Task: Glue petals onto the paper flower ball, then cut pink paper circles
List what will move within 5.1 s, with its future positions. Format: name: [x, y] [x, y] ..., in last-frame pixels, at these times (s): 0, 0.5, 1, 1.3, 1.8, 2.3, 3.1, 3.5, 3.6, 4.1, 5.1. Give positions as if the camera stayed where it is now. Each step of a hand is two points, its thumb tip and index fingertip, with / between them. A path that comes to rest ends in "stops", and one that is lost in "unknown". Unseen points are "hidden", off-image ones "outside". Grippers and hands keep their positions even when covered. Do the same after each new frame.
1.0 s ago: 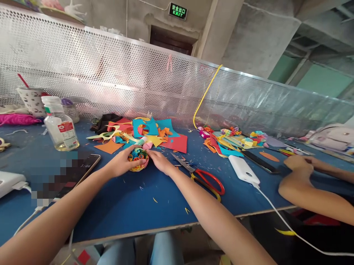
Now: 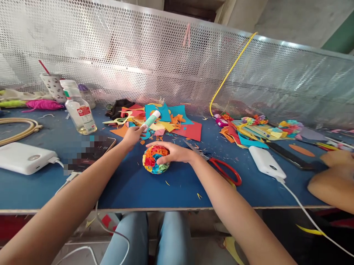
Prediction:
multicolored paper flower ball: [156, 160] [161, 138] [161, 142] [161, 142] [161, 142] [162, 139] [159, 137] stops
green and white glue stick: [150, 121] [151, 114] [167, 134] [168, 134] [168, 126] [212, 127] [214, 129] stops
red and yellow scissors: [218, 166] [218, 166] [218, 166] [218, 166] [218, 166] [218, 166] [218, 166] [218, 166] [218, 166] [218, 166] [229, 169]
left hand: [148, 128]/[146, 127] [156, 126]/[156, 123] [167, 139]/[163, 130] [164, 138]/[162, 132] [165, 133]/[161, 124] [169, 145]/[163, 129] [164, 140]/[159, 127] [164, 143]/[158, 126] [164, 145]/[157, 126] stops
right hand: [157, 155]/[148, 143] [169, 125]/[174, 115] [182, 122]/[179, 130] [181, 124]/[180, 132] [166, 126]/[168, 127] [203, 129]/[214, 124] [210, 132]/[216, 130] [198, 118]/[199, 114] [178, 126]/[175, 124] [176, 136]/[178, 136] [192, 142]/[196, 142]

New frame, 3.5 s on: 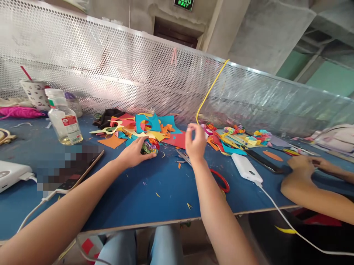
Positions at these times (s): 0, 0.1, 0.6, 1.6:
right hand: [187, 129]/[187, 126] [168, 136]/[166, 135] [167, 146]/[169, 146] [182, 152]/[186, 152]

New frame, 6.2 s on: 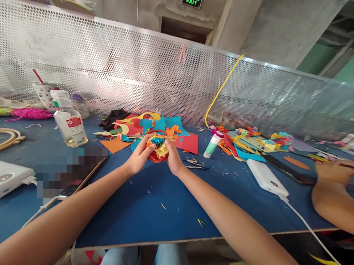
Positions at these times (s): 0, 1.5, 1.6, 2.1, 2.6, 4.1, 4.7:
left hand: [156, 144]/[158, 135] [152, 143]/[152, 141] [152, 143]/[152, 141] [154, 149]/[159, 148] [154, 152]/[157, 145] [156, 150]/[153, 152] [156, 149]/[155, 144]
right hand: [165, 140]/[156, 135] [160, 149]/[156, 151] [160, 149]/[156, 149] [159, 150]/[156, 145] [159, 154]/[156, 143] [159, 149]/[158, 150] [159, 150]/[156, 145]

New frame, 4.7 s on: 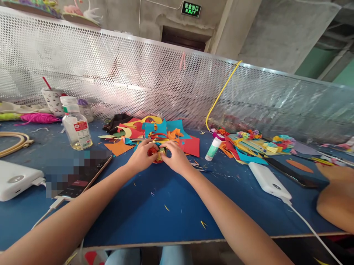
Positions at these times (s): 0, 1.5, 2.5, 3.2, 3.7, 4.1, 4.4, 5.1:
multicolored paper flower ball: [158, 153] [157, 154] [155, 150] [143, 146] [145, 148] [146, 148] [146, 148] [134, 146]
red paper sheet: [191, 146] [191, 146] [191, 146] [191, 146] [186, 145] [186, 144] [186, 142] [183, 146]
left hand: [159, 151]/[158, 147] [157, 150]/[158, 145] [159, 153]/[155, 146] [149, 148]/[147, 139] [149, 147]/[149, 139] [150, 148]/[151, 140] [150, 148]/[151, 141] [161, 156]/[163, 152]
right hand: [162, 153]/[159, 148] [162, 156]/[159, 147] [163, 155]/[159, 144] [179, 154]/[181, 150] [183, 155]/[186, 152] [183, 153]/[185, 149] [181, 149]/[183, 144] [183, 153]/[184, 149]

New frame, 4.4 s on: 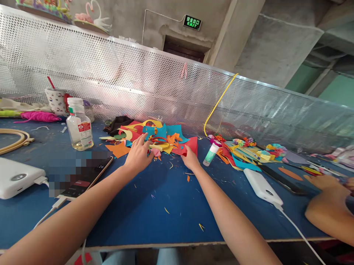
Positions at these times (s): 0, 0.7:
multicolored paper flower ball: [148, 151] [137, 149]
left hand: [152, 151]/[153, 144] [163, 159]/[164, 155]

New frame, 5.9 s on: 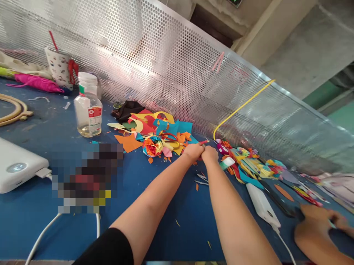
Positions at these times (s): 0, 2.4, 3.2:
red paper sheet: [201, 144] hidden [236, 178]
pink paper sheet: hidden outside [193, 222]
right hand: [201, 150]/[204, 150] outside [255, 223]/[248, 216]

